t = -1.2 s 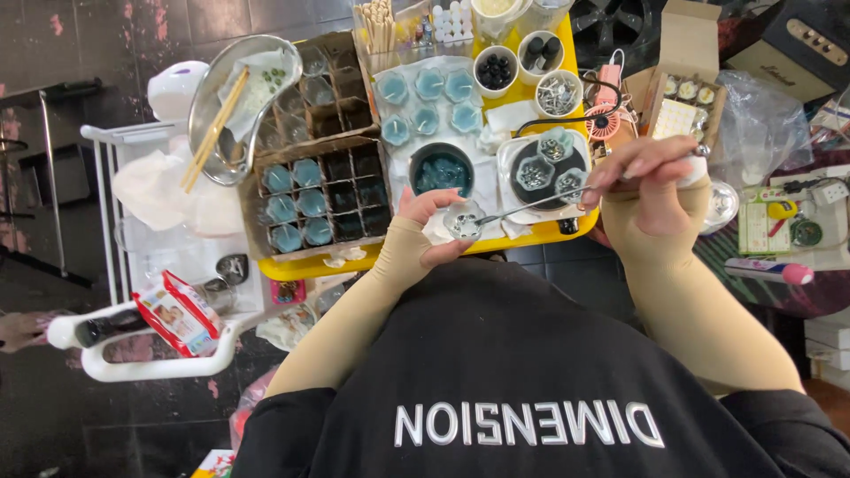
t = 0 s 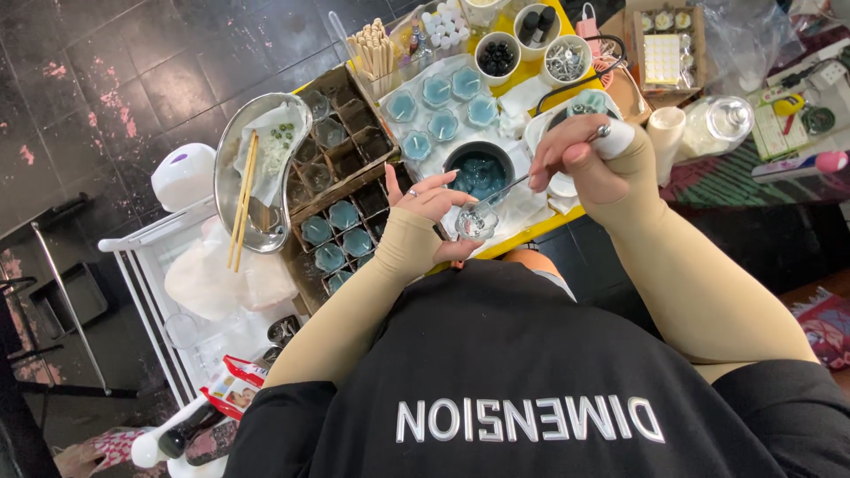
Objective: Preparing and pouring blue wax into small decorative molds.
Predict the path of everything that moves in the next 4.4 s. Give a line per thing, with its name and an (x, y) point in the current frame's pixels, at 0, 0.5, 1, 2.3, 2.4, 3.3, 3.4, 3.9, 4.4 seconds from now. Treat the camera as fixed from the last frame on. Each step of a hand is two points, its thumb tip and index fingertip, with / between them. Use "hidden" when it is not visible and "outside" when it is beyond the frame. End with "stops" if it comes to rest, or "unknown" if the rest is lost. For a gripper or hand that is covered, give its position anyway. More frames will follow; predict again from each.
small hexagonal glass cup: (475, 222) (472, 225) (475, 225) (470, 206) (469, 207) (489, 232) (489, 229) (488, 226) (483, 224)
long thin metal tool: (535, 173) (530, 178) (533, 181) (556, 227) (554, 221) (554, 175) (552, 174) (550, 182) (549, 197)
left hand: (477, 245)/(471, 209) (471, 247)/(466, 212) (474, 246)/(467, 212) (486, 226)/(455, 195) (484, 221)/(455, 195) (483, 259)/(486, 220) (481, 258)/(486, 220) (478, 252)/(483, 215) (478, 253)/(481, 214)
right hand: (569, 146)/(558, 160) (562, 152)/(554, 169) (563, 158)/(554, 169) (591, 242)/(580, 231) (583, 242)/(573, 228) (584, 134)/(571, 152) (583, 142)/(569, 155) (574, 155)/(565, 172) (571, 175)/(565, 187)

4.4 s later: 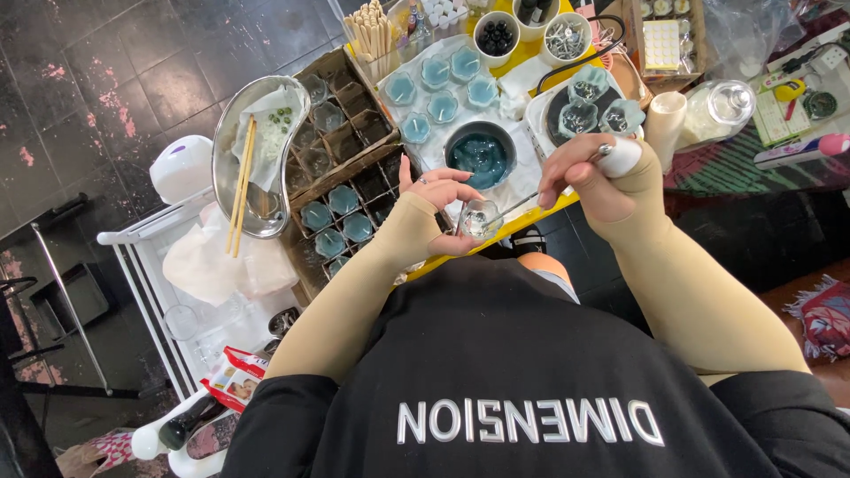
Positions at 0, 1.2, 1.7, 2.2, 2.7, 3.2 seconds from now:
small hexagonal glass cup: (479, 219) (532, 223) (554, 211) (560, 208) (558, 203) (545, 206)
long thin metal tool: (545, 190) (583, 154) (623, 139) (643, 145) (664, 162) (636, 155)
left hand: (475, 248)/(477, 209) (524, 254)/(530, 215) (546, 241)/(550, 201) (554, 238)/(556, 197) (558, 227)/(550, 189) (552, 231)/(542, 189)
right hand: (567, 167)/(561, 179) (606, 113)/(595, 131) (656, 100)/(637, 116) (675, 118)/(660, 131) (720, 152)/(687, 160) (693, 114)/(665, 128)

